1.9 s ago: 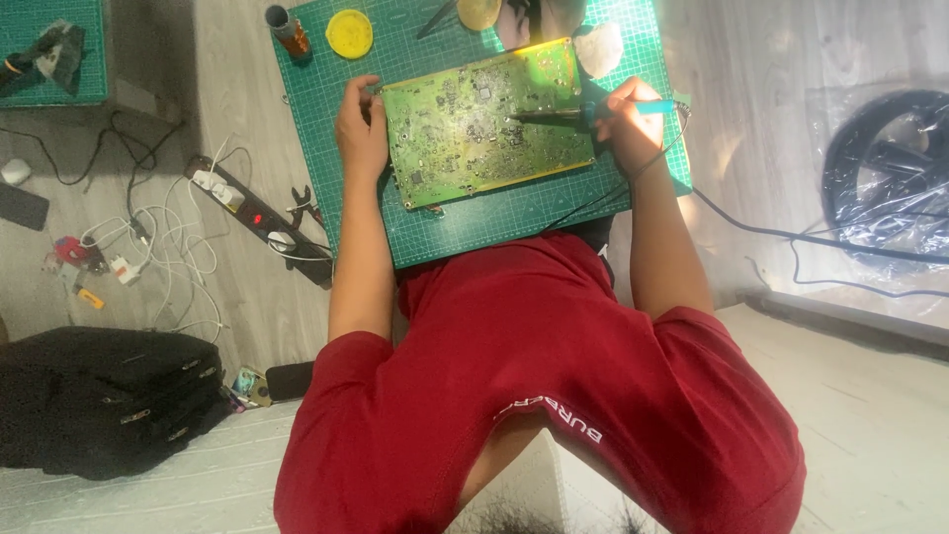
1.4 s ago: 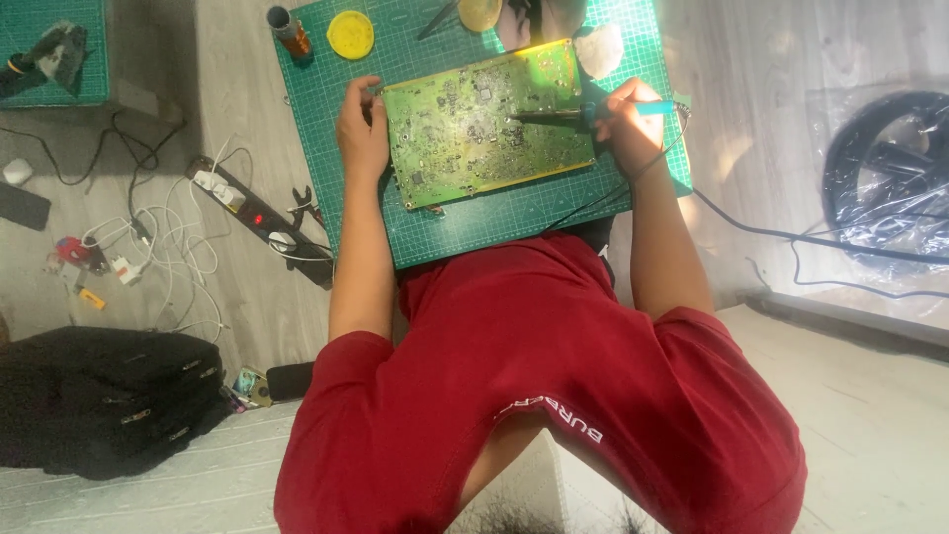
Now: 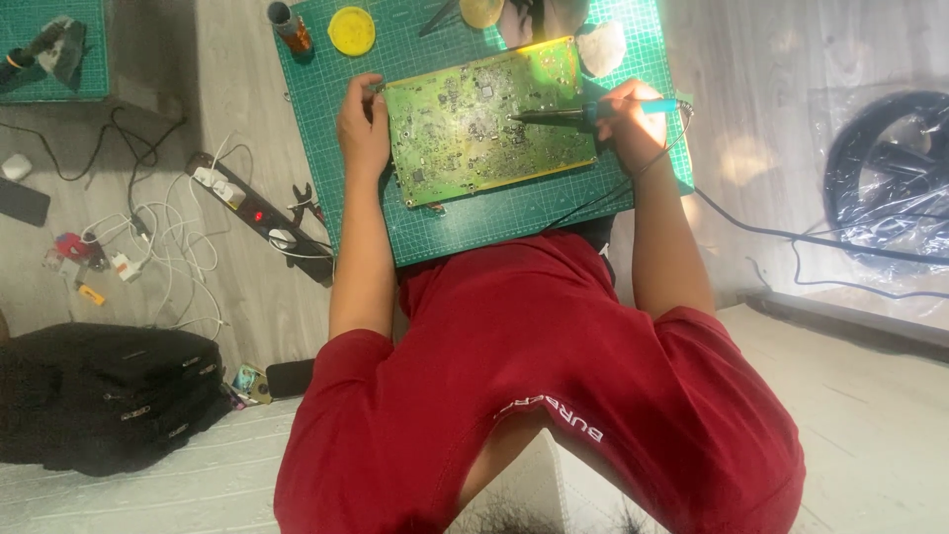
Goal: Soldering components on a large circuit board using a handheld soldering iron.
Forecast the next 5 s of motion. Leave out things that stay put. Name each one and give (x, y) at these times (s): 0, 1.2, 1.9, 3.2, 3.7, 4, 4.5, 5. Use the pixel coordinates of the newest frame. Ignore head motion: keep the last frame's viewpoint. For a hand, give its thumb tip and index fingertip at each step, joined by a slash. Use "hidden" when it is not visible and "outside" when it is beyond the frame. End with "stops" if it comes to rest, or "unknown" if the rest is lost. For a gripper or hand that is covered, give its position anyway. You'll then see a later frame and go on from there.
black tweezers: (440, 15) (440, 15) (440, 15) hidden hidden hidden (465, 81) (473, 112)
right hand: (617, 103)/(612, 106) (616, 103)/(614, 106) (624, 135)/(621, 124) (620, 109)/(618, 105) (617, 109)/(613, 103) (616, 108)/(614, 103) (640, 103)/(633, 105) (625, 109)/(621, 110)

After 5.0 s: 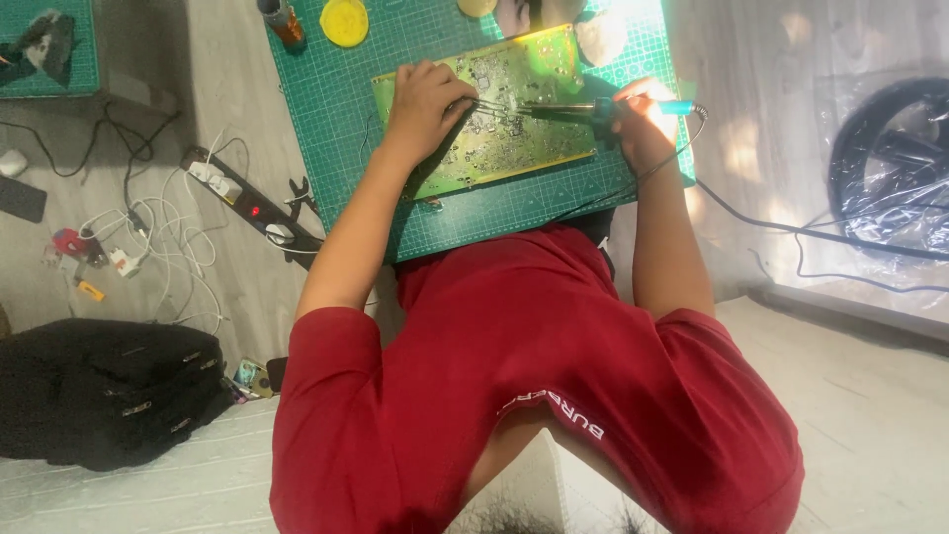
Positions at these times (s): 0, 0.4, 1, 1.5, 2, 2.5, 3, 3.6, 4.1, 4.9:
black tweezers: (472, 102) (470, 100) (473, 102) (455, 92) (368, 81) (372, 83) (374, 87) stops
left hand: (470, 103)/(472, 97) (469, 101)/(471, 95) (468, 103)/(469, 98) (454, 96)/(454, 87) (370, 90)/(369, 78) (369, 94)/(370, 85) (374, 98)/(374, 88) stops
right hand: (627, 100)/(624, 101) (612, 109)/(603, 107) (616, 106)/(607, 102) (607, 107)/(600, 107) (611, 107)/(603, 106) (615, 110)/(607, 104) (620, 111)/(608, 110) (621, 111)/(608, 107) (620, 112)/(607, 114) (607, 107)/(607, 106)

